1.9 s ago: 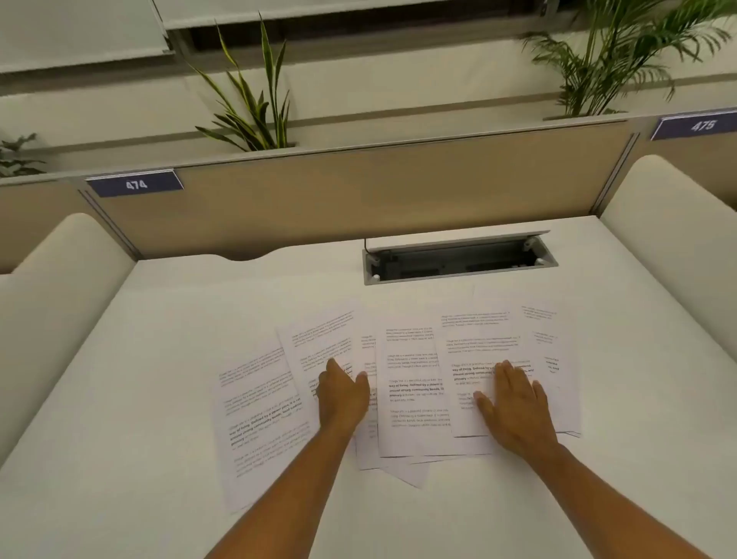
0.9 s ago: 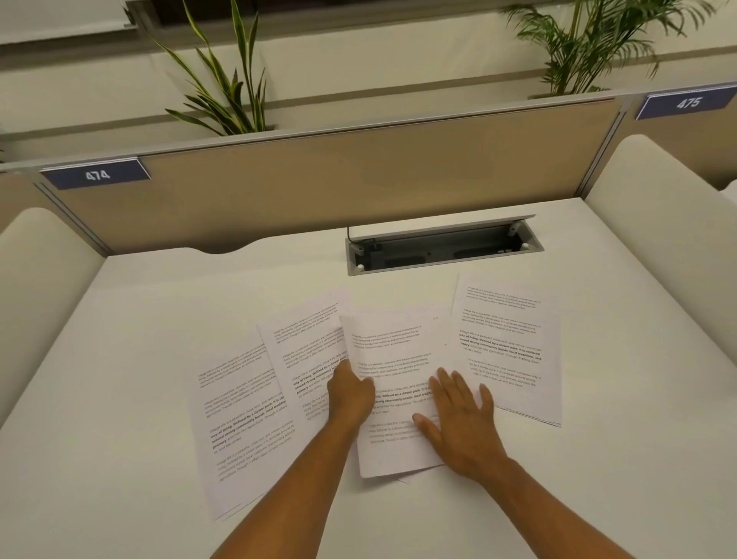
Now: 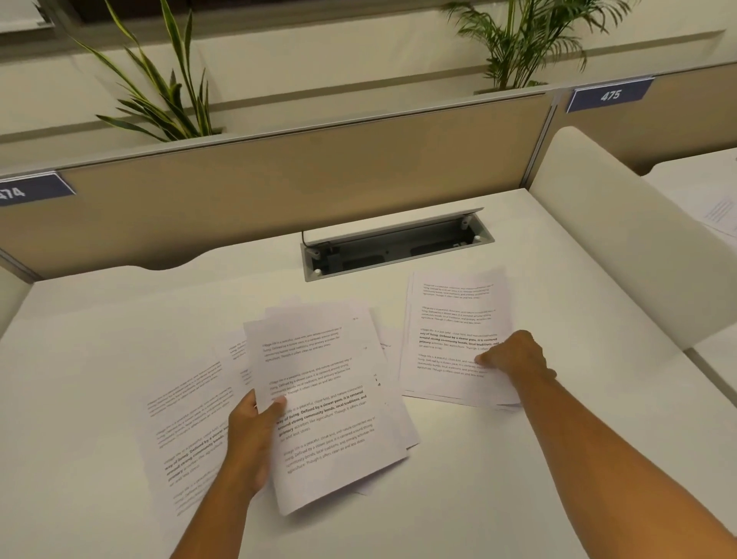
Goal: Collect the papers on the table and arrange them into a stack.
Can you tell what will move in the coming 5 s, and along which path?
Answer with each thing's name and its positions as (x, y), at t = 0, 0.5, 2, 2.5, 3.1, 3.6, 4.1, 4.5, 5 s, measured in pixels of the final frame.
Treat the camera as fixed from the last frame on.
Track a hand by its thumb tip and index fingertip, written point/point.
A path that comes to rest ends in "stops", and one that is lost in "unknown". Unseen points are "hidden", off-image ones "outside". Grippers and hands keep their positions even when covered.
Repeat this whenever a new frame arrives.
stack of printed papers: (328, 401) (330, 406) (367, 363) (365, 372) (374, 379) (379, 373) (399, 347) (410, 346) (411, 356)
printed paper sheets: (236, 367) (236, 367) (236, 367) (236, 367) (236, 367) (236, 367) (236, 367) (256, 399) (188, 373)
left hand: (284, 401)/(281, 384) (287, 406)/(284, 389) (301, 360)/(301, 347) (293, 380)/(288, 356) (309, 382)/(298, 351) (322, 393)/(324, 371) (276, 398)/(231, 413) (253, 390)/(251, 389) (214, 368)/(213, 358)
right hand: (475, 365)/(513, 354) (488, 346)/(494, 337) (406, 334)/(407, 321) (413, 359)/(428, 319) (408, 364)/(431, 330) (396, 380)/(409, 354) (414, 378)/(420, 360) (423, 374)/(429, 359) (438, 356)/(435, 341)

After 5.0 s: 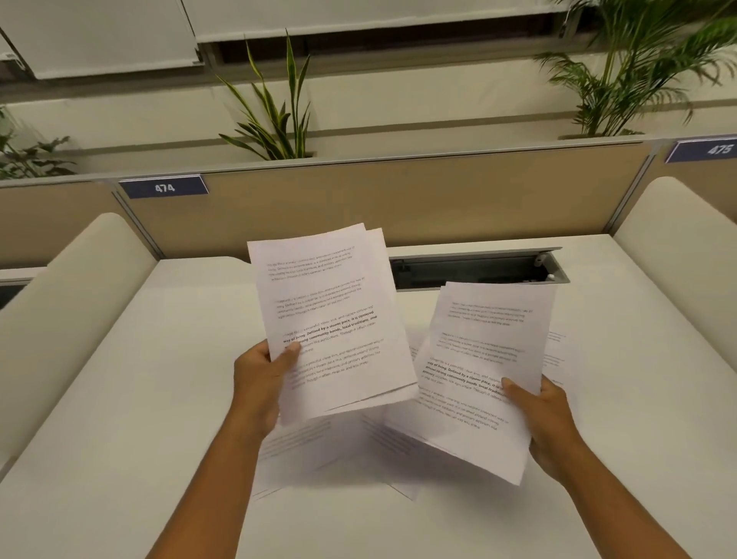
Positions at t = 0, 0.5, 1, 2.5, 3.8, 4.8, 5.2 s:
stack of printed papers: (474, 375) (441, 377) (449, 382) (451, 395) (441, 401) (533, 419) (528, 420)
printed paper sheet: (294, 447) (294, 447) (294, 447) (277, 426) hidden hidden hidden
printed paper sheet: (389, 444) (389, 444) (389, 444) (389, 444) hidden (405, 402) (403, 404)
left hand: (300, 349)/(301, 340) (390, 383)/(390, 373) (315, 397)/(280, 394) (289, 408)/(282, 402) (388, 376)/(398, 383) (387, 407)/(349, 382) (368, 394)/(354, 383)
right hand: (503, 379)/(501, 364) (485, 356)/(471, 348) (478, 385)/(474, 361) (480, 392)/(475, 371) (488, 382)/(475, 369) (575, 418)/(571, 398) (571, 419)/(568, 400)

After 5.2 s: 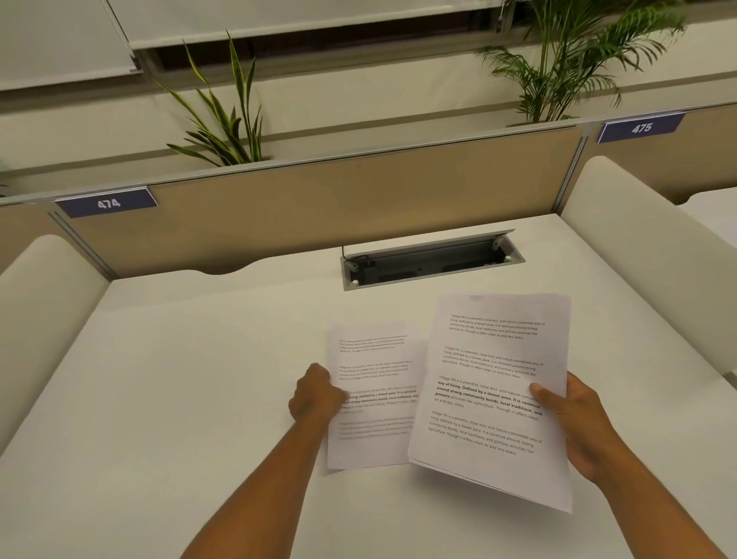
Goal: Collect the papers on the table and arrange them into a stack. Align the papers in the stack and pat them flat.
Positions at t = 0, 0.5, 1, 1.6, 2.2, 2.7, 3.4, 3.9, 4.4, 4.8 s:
stack of printed papers: (495, 394) (478, 393) (422, 383) (398, 354) (366, 361) (374, 355) (373, 361) (378, 357) (367, 356) (349, 365)
printed paper sheet: (374, 394) (338, 327) (401, 361) hidden hidden hidden hidden hidden hidden hidden
left hand: (343, 391)/(328, 382) (291, 328)/(292, 323) (347, 357)/(356, 353) (340, 350)/(336, 338) (304, 345)/(299, 326) (310, 348)/(318, 332) (294, 325)/(306, 325) (315, 362)/(326, 353) (318, 382)/(327, 374) (313, 383)/(319, 373)
right hand: (532, 388)/(529, 370) (513, 386)/(507, 365) (451, 362)/(446, 343) (438, 345)/(432, 327) (412, 332)/(418, 312) (424, 328)/(420, 312) (427, 317)/(414, 321) (425, 343)/(417, 324) (433, 378)/(428, 364) (512, 360)/(544, 329)

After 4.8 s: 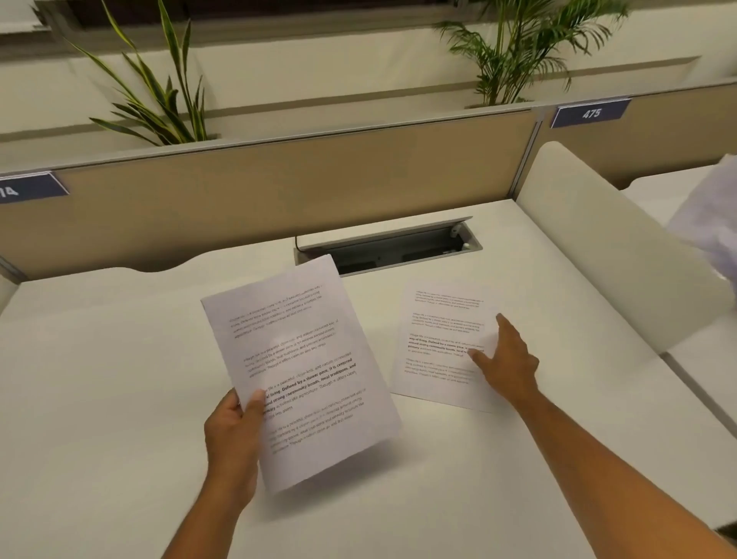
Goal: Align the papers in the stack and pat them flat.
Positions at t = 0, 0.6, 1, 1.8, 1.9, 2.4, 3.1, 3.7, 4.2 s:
stack of printed papers: (302, 371) (333, 376) (329, 377) (305, 382) (298, 389) (343, 384) (346, 358) (329, 354) (331, 351)
printed paper sheet: (447, 341) (447, 341) (451, 337) (399, 336) (377, 356) (347, 380) hidden hidden hidden
left hand: (261, 395)/(267, 383) (288, 389)/(295, 378) (284, 392)/(292, 382) (273, 394)/(281, 383) (280, 394)/(287, 384) (300, 385)/(313, 390) (284, 375)/(299, 366) (253, 350)/(258, 333) (247, 317)/(253, 299)
right hand: (470, 353)/(501, 319) (469, 319)/(498, 273) (470, 321)/(487, 283) (437, 266)/(437, 255) (417, 279)/(419, 271) (378, 318)/(399, 294) (396, 314)/(390, 312) (392, 316)/(382, 307) (388, 282)/(377, 290)

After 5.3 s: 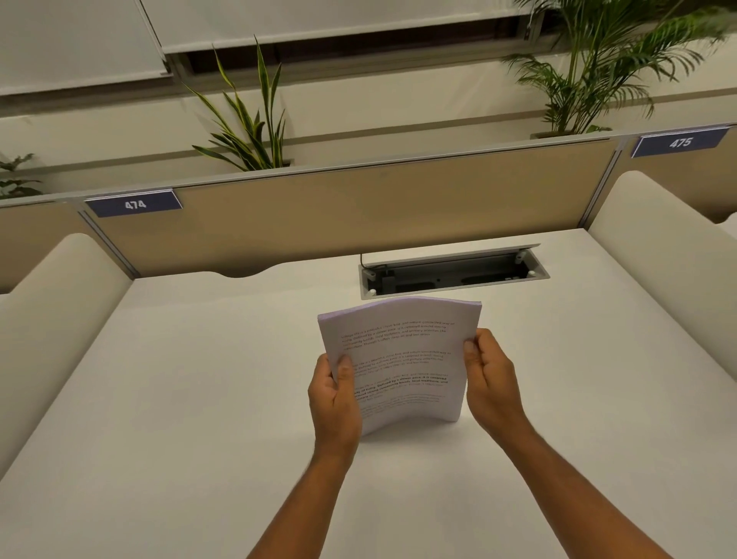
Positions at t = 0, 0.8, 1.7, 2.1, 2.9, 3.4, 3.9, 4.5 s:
stack of printed papers: (403, 363) (409, 370) (405, 368) (398, 358) (392, 367) (389, 374) stops
left hand: (343, 357)/(353, 344) (356, 386)/(358, 372) (358, 340)/(355, 341) (305, 360)/(315, 358) (316, 395)/(323, 386) (307, 396)/(313, 383) stops
right hand: (465, 343)/(452, 341) (464, 368)/(447, 364) (476, 317)/(458, 323) (485, 325)/(468, 324) (480, 381)/(467, 383) (479, 385)/(465, 384) (481, 384)/(466, 386) (479, 390)/(466, 392)

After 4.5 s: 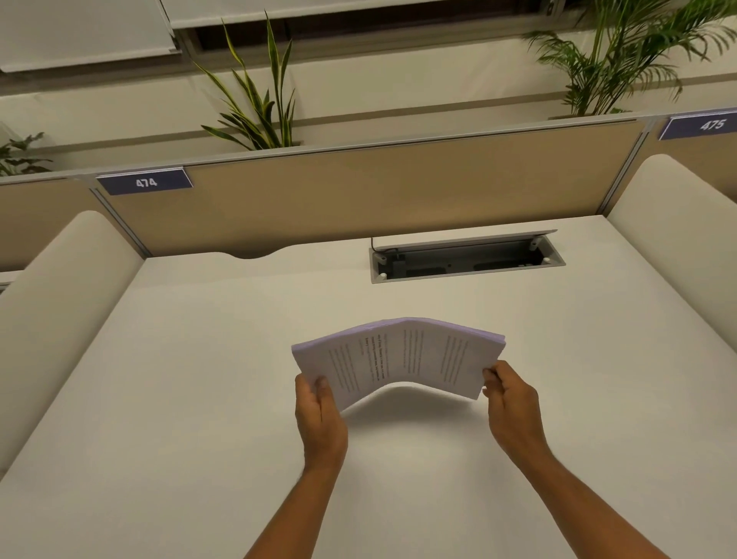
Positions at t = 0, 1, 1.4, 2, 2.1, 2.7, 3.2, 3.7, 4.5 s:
stack of printed papers: (400, 355) (408, 351) (407, 357) (397, 345) (397, 337) (395, 352) (368, 359) (257, 374) (226, 309)
left hand: (320, 381)/(321, 366) (342, 323)/(329, 289) (341, 326)/(360, 322) (319, 332)/(338, 324) (317, 332)/(335, 327) (330, 369)/(346, 362) (299, 361)/(295, 344) (195, 377)/(194, 365) (182, 303)/(184, 297)
right hand: (491, 375)/(478, 377) (472, 306)/(454, 308) (482, 303)/(471, 303) (470, 346)/(455, 338) (471, 345)/(460, 330) (462, 368)/(451, 357) (425, 344)/(415, 341) (306, 347)/(295, 347) (264, 289)/(258, 296)

